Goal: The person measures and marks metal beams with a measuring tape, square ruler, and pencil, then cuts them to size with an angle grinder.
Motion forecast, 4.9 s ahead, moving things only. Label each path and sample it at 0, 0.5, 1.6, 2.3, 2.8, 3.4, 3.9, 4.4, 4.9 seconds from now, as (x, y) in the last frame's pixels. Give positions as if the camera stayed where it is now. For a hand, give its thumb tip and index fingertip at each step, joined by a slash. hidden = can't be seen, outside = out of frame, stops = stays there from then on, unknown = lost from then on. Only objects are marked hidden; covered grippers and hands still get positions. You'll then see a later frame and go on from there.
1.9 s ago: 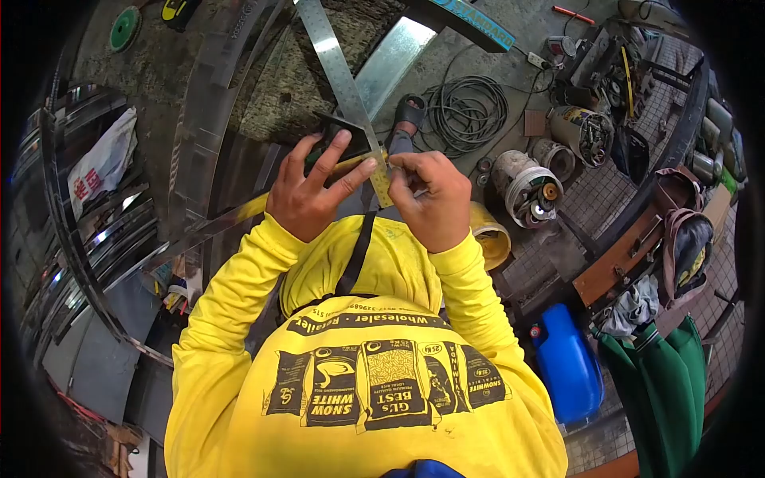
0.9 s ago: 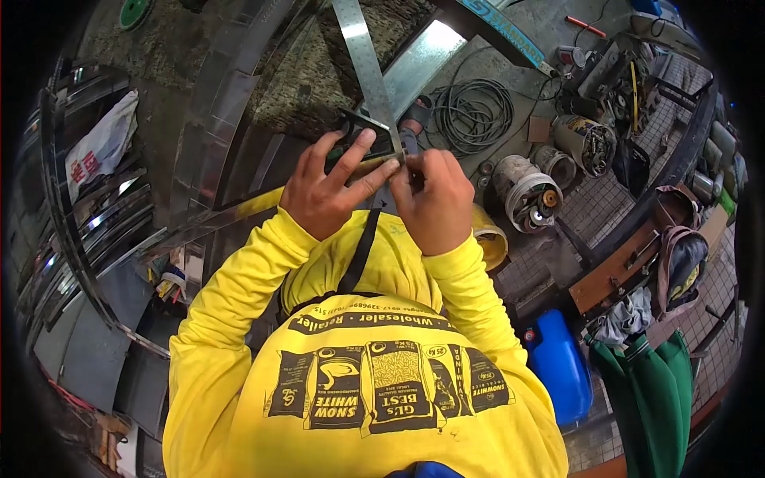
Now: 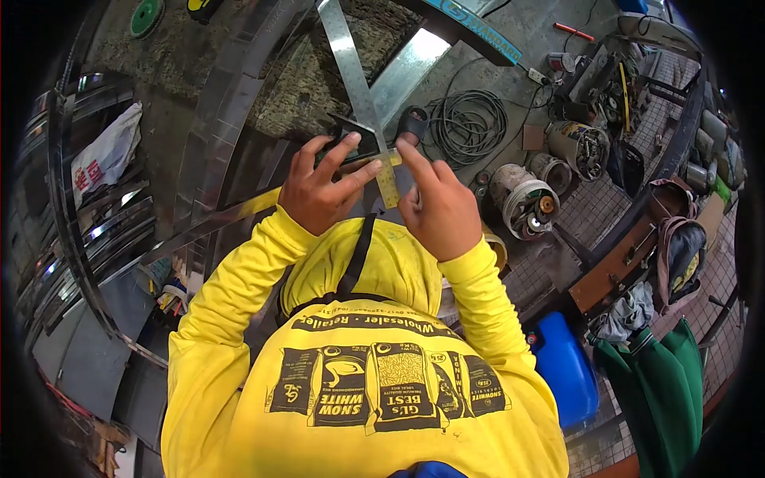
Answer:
steel combination square: (360, 98) (361, 99) (364, 96) (362, 85) (357, 81) (372, 99) stops
shiny square metal tube: (257, 204) (255, 206) (224, 222) (251, 188) (256, 175) (264, 183) stops
small metal marking scriber: hidden hidden hidden hidden (472, 181) (449, 170) (416, 174) (409, 173) (404, 167)
left hand: (348, 181)/(375, 164) (349, 180)/(376, 166) (324, 190)/(296, 146) (346, 165)/(380, 145) (345, 164)/(370, 139) (353, 180)/(381, 158) stops
right hand: (408, 196)/(404, 161) (443, 230)/(437, 234) (391, 191)/(386, 198) (416, 186)/(420, 200) (476, 185)/(475, 171) (449, 174)/(455, 171) (415, 181)/(422, 171) (409, 184)/(419, 171) (403, 186)/(412, 175)

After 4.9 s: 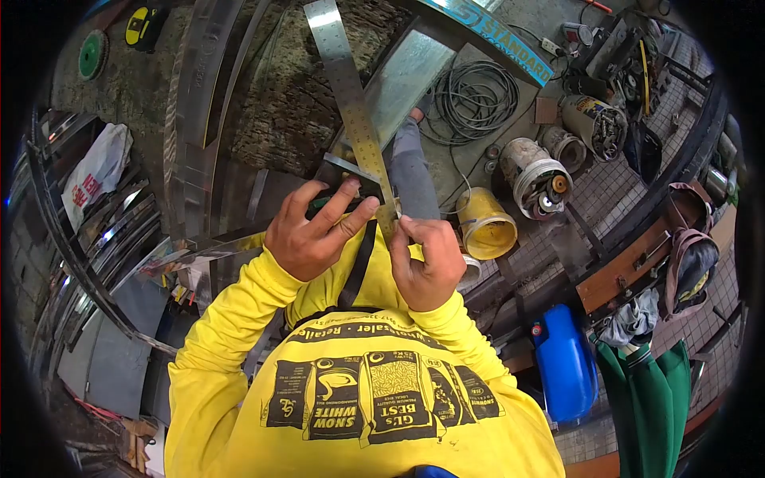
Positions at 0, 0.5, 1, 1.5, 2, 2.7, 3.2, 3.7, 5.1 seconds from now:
steel combination square: (356, 119) (356, 120) (358, 120) (358, 119) (355, 126) (356, 137) (335, 128) (336, 124) (347, 119)
shiny square metal tube: (249, 243) (250, 241) (247, 242) (247, 244) (247, 250) (243, 254) (270, 241) (243, 246) (244, 241)
left hand: (342, 221)/(373, 201) (342, 221)/(374, 202) (342, 219)/(374, 201) (342, 219)/(374, 200) (343, 221)/(364, 201) (341, 223)/(356, 197) (314, 223)/(265, 159) (337, 209)/(355, 191) (335, 210)/(362, 191)
right hand: (398, 228)/(407, 223) (390, 219)/(399, 210) (393, 224)/(400, 220) (394, 213)/(400, 210) (407, 250)/(401, 197) (393, 242)/(386, 241) (376, 233)/(376, 238) (386, 241)/(392, 243) (399, 221)/(408, 212)

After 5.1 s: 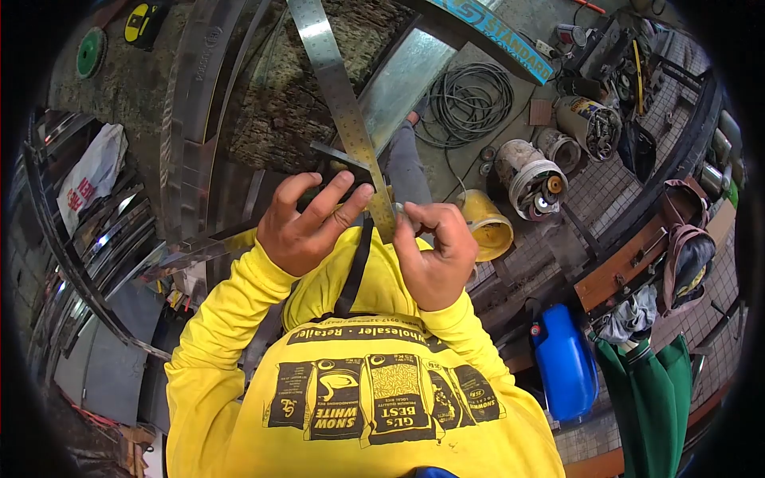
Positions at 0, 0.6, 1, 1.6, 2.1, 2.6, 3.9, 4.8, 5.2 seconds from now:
shiny square metal tube: (243, 241) (243, 239) (242, 239) (243, 239) (242, 241) (241, 245) (277, 228) (234, 237) (234, 235)
small metal marking scriber: (399, 209) (392, 197) (390, 196) hidden hidden hidden hidden hidden (462, 186)
left hand: (335, 210)/(363, 190) (338, 210)/(365, 189) (338, 210)/(364, 189) (337, 209)/(366, 189) (338, 209)/(364, 189) (337, 209)/(362, 191) (308, 225)/(257, 176) (330, 202)/(358, 178) (336, 200)/(362, 177)
right hand: (401, 220)/(410, 211) (388, 220)/(395, 211) (384, 216)/(395, 205) (387, 205)/(394, 194) (386, 208)/(394, 199) (398, 233)/(404, 226) (379, 226)/(378, 232) (410, 208)/(406, 221) (474, 203)/(469, 187)

